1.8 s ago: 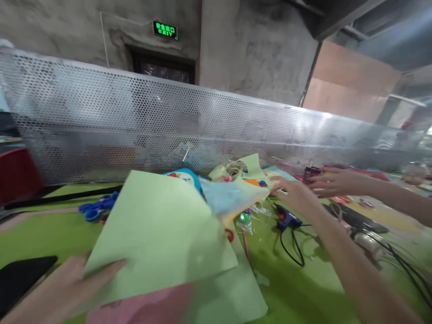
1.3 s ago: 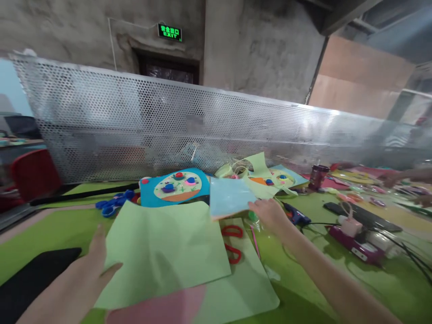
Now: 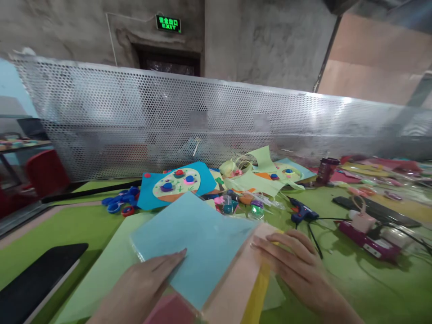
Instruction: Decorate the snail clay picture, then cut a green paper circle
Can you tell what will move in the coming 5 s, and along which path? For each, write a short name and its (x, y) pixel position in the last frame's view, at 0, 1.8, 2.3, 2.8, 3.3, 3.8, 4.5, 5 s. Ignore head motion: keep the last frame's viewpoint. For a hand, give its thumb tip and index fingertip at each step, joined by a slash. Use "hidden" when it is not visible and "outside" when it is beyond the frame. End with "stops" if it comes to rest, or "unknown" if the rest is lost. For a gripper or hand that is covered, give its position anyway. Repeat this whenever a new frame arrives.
clear plastic pack of colored paper: (199, 250) (133, 168) (107, 183) (208, 245) (197, 268) (197, 257) (191, 253) (187, 252)
yellow paper sheet: (259, 293) hidden (267, 269) (248, 318) stops
light blue paper sheet: (191, 245) hidden hidden (206, 233) (196, 259) (192, 249) (189, 249) (187, 249)
left hand: (153, 274)/(186, 254) (117, 192)/(116, 204) (96, 202)/(98, 213) (155, 256)/(183, 247) outside/(226, 271) (196, 299)/(220, 277) (207, 308)/(222, 289) (205, 305)/(221, 291)

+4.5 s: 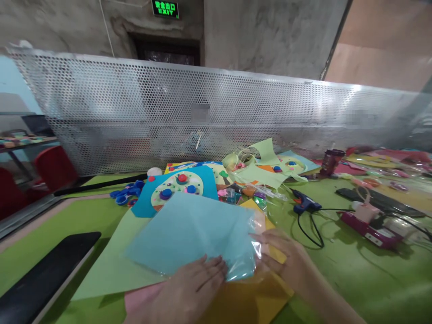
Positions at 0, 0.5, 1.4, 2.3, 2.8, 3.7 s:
left hand: (214, 287)/(228, 271) (212, 285)/(226, 273) (214, 289)/(226, 274) (216, 291)/(227, 283) (209, 286)/(224, 269) (203, 280)/(219, 261)
right hand: (259, 249)/(251, 239) (250, 254)/(243, 258) (245, 254)/(242, 256) (250, 260)/(254, 273) (260, 251)/(247, 254) (278, 239)/(275, 239)

